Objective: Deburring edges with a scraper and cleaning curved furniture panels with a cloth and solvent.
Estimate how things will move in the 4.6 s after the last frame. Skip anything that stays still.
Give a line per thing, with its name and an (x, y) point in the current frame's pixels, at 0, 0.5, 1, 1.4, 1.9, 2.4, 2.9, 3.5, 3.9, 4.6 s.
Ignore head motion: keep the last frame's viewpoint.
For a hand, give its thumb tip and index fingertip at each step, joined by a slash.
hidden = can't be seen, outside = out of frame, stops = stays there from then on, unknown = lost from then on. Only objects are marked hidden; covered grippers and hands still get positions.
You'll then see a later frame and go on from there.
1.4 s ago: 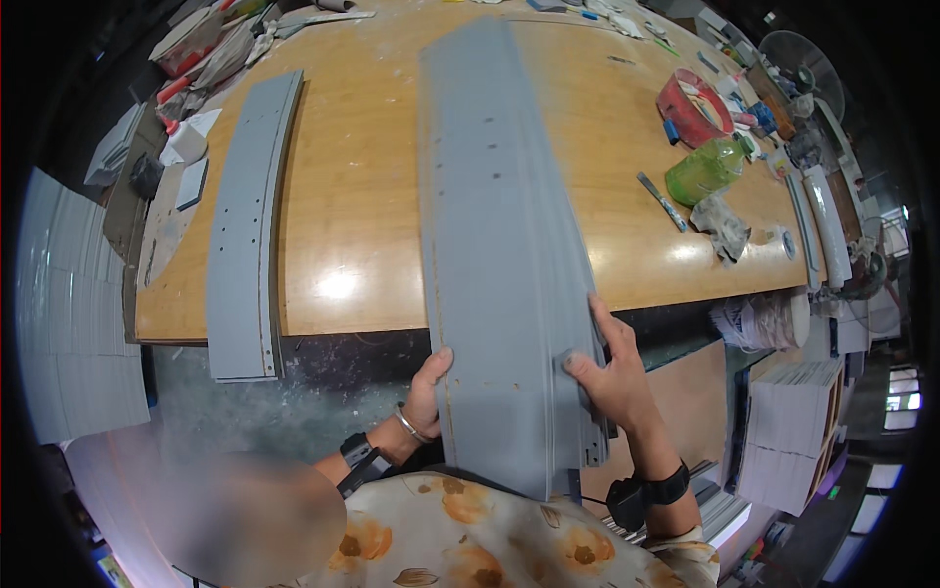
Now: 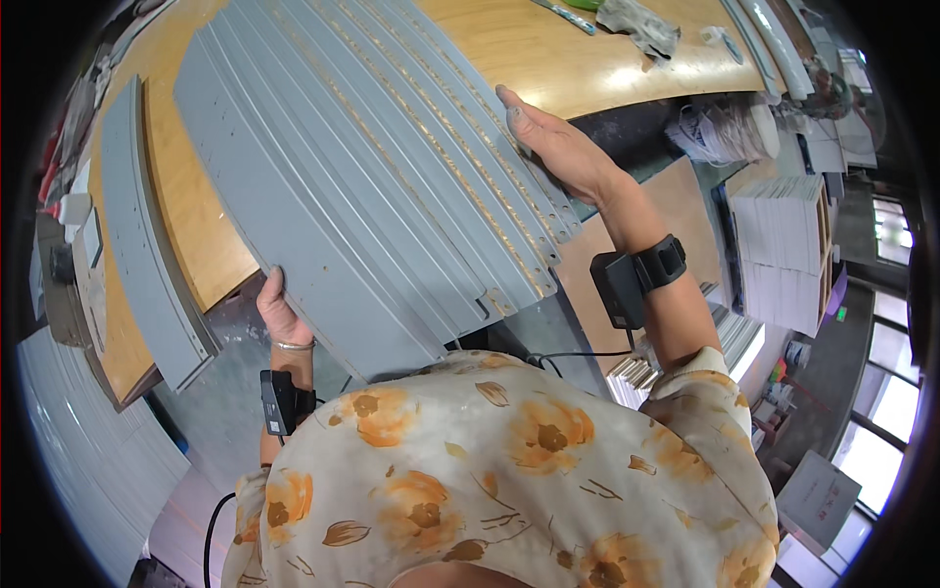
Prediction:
stack of grey furniture panels: (374, 184) (359, 153) (359, 129) (362, 116) (417, 88) (396, 81) (396, 82) (328, 135) (339, 98) (362, 62)
left hand: (272, 270)/(291, 243) (289, 243)/(316, 223) (329, 229)/(367, 208) (407, 175)/(408, 179) (488, 127)/(467, 136) (290, 293)/(337, 260) (336, 348)/(343, 302) (310, 431)/(316, 392) (255, 428)/(266, 392) (220, 496)/(230, 463)
right hand: (506, 114)/(503, 97) (437, 192)/(459, 93) (431, 208)/(457, 85) (496, 180)/(495, 125) (508, 181)/(489, 172) (512, 98)/(488, 109) outside outside (538, 18)/outside (545, 8)/outside

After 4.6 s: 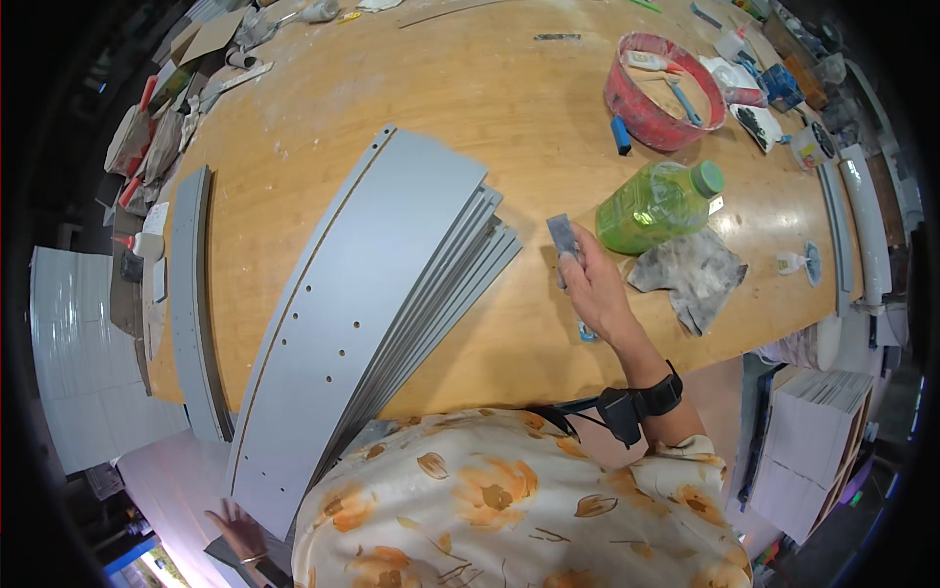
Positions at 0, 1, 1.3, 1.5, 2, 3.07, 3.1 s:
stack of grey furniture panels: (352, 309) (404, 299) (414, 300) (411, 303) (412, 304) stops
blue-handled metal scraper: (573, 270) (535, 235) (525, 212) (521, 214) (519, 206) (517, 183) (516, 178)
left hand: (205, 509)/(220, 491) (425, 189)/(404, 139) (424, 193)/(405, 142) stops
right hand: (560, 259)/(557, 230) (531, 222)/(515, 195) (524, 219)/(513, 186) (519, 226)/(511, 189) (524, 224)/(509, 181) (531, 215)/(505, 175) (532, 210)/(505, 165)

